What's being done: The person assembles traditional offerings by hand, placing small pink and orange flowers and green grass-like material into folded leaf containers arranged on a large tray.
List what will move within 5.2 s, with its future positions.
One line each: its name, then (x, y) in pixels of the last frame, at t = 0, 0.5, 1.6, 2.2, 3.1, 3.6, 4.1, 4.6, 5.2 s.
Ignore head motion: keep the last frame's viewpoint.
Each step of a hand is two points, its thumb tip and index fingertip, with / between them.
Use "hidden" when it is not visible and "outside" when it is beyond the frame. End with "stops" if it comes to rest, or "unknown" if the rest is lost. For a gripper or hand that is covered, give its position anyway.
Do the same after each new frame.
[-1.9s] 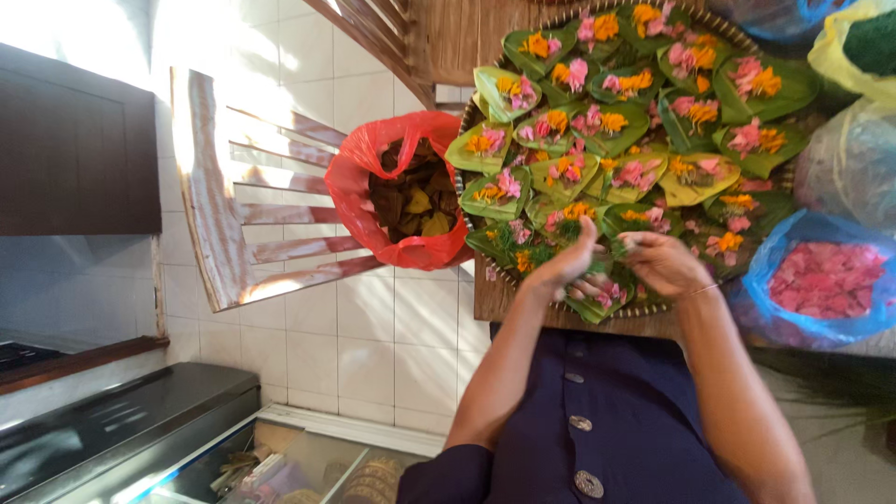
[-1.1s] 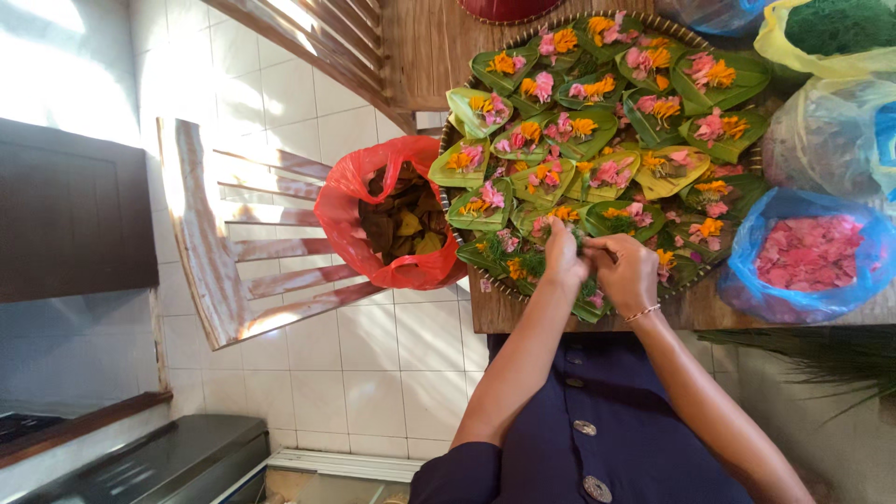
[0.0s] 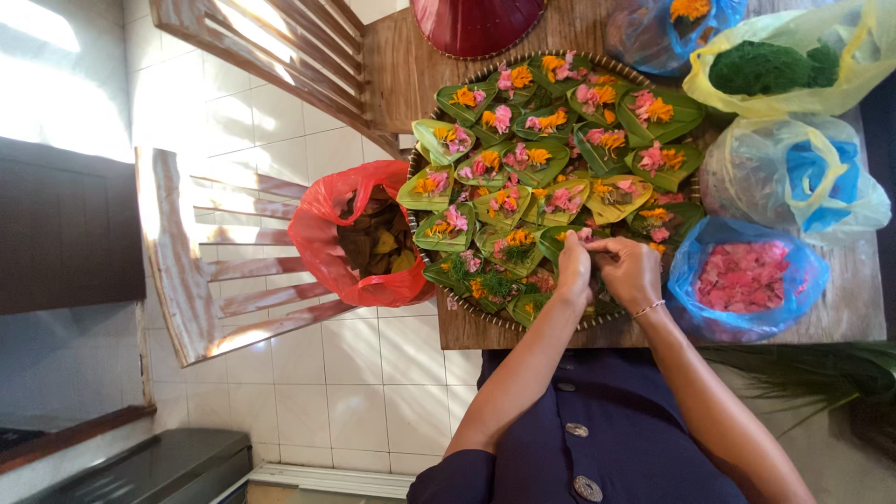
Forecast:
bunch of shredded green grass: (588, 252) (582, 255) (606, 245) (591, 244) (550, 233) (555, 212) (569, 209) hidden hidden
left hand: (570, 229)/(593, 227) (568, 232)/(584, 235) (591, 207)/(612, 226) (577, 216)/(587, 235) (520, 224)/(534, 227) (536, 217)/(543, 207) (523, 195)/(560, 189) (533, 189)/(557, 181) (716, 94)/(707, 80)
right hand: (593, 256)/(589, 240) (642, 249)/(637, 240) (640, 215)/(637, 209) (650, 231)/(651, 223) (574, 204)/(571, 199) (577, 210)/(559, 196) (599, 198)/(596, 185) (568, 203)/(554, 185) (729, 104)/(744, 61)

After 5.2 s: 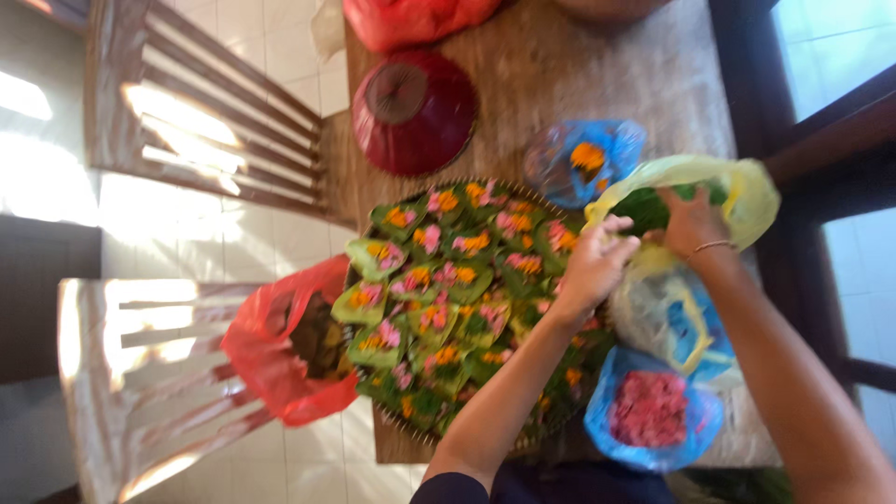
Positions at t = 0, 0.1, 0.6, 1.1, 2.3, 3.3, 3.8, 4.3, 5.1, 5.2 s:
bunch of shredded green grass: hidden hidden (679, 204) (680, 218) (496, 321) (484, 326) (441, 341) (410, 344) stops
left hand: (629, 239)/(623, 221) (654, 236)/(650, 220) (665, 214)/(672, 172) (627, 211)/(628, 202) (470, 296)/(488, 300) (463, 309)/(493, 315) (419, 333)/(435, 332) (403, 331)/(427, 327) (401, 337)/(411, 340) (395, 334)/(411, 340)
right hand: (654, 229)/(664, 191) (648, 232)/(655, 209) (697, 205)/(681, 186) (705, 225)/(680, 210) (510, 333)/(505, 324) (487, 336)/(479, 325) (446, 315)/(440, 311) (403, 359)/(401, 340) (393, 329)/(392, 317) (394, 326)/(399, 307)

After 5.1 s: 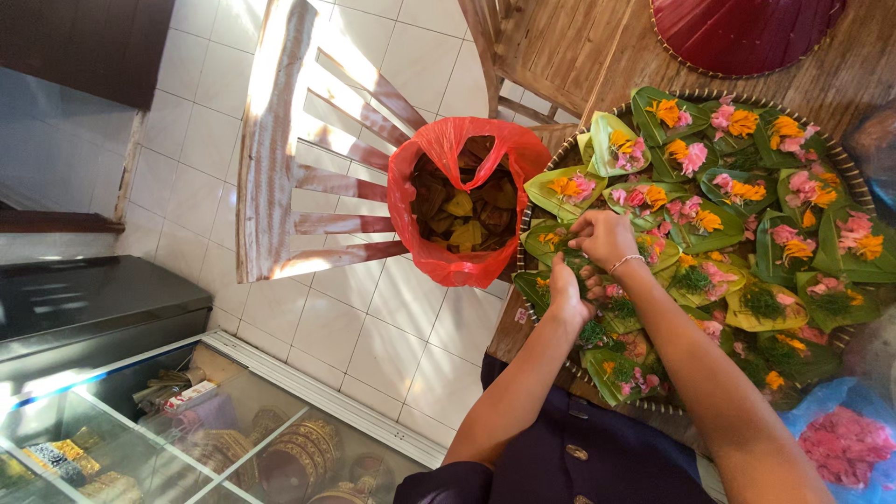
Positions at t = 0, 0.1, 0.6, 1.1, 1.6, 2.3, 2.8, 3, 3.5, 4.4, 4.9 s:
bunch of shredded green grass: (580, 274) (581, 273) (602, 253) (594, 251) (621, 247) (626, 243) (636, 227) (633, 226) (627, 235) (648, 250) (683, 266)
left hand: (559, 254)/(577, 265) (558, 249)/(584, 265) (566, 217)/(613, 249) (571, 226)/(589, 235) (586, 225)/(608, 232) (605, 215)/(614, 226) (617, 186)/(642, 235) (616, 176)/(638, 224) (617, 199)/(631, 214) (636, 223)/(651, 225) (668, 228)/(667, 224)
right hand: (569, 244)/(570, 231) (578, 243)/(590, 225) (604, 230)/(599, 228) (588, 192)/(605, 188) (637, 246)/(634, 239) (658, 206)/(659, 197) (643, 233)/(637, 221) (642, 212)/(636, 209) (638, 158)/(659, 152) (708, 228)/(713, 219) (697, 273)/(701, 247)

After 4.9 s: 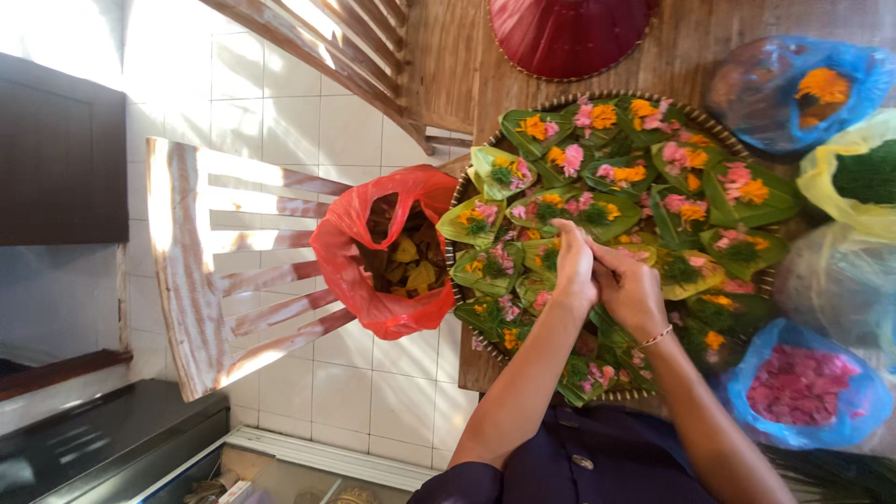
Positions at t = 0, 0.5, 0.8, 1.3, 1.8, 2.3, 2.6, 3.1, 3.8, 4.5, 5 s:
bunch of shredded green grass: (592, 256) (684, 214) hidden hidden hidden hidden hidden hidden hidden hidden hidden
bunch of shredded green grass: hidden hidden hidden hidden outside outside outside (728, 254) (634, 263) (626, 229) (632, 222)
left hand: (573, 223)/(577, 216) (571, 228)/(596, 229) (602, 217)/(620, 226) (790, 178)/(767, 155) (872, 186)/outside (856, 202)/(864, 146) (849, 202)/(855, 187) (724, 201)/(766, 194) (594, 216)/(611, 221) (607, 195)/(613, 211) (614, 191)/(636, 210)
right hand: (595, 264)/(591, 239) (672, 211)/(679, 198) (667, 255)/(657, 218) (836, 174)/(876, 149) (877, 177)/(895, 144) outside outside (745, 253)/(733, 228) (653, 273)/(649, 260) (726, 199)/(730, 187) (644, 237)/(639, 213)

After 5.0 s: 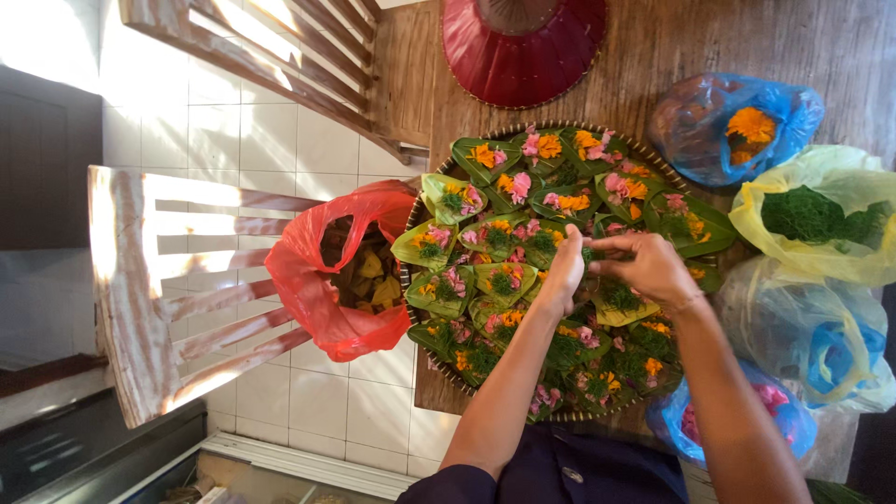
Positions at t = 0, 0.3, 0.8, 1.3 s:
bunch of shredded green grass: (587, 253) (561, 251) (527, 254) (519, 243)
left hand: (571, 223)/(594, 241) (541, 226)/(563, 243) (501, 227)/(526, 241) (490, 236)/(511, 224)
right hand: (596, 270)/(594, 245) (572, 249)/(567, 241) (578, 203)/(594, 187) (543, 231)/(538, 222)

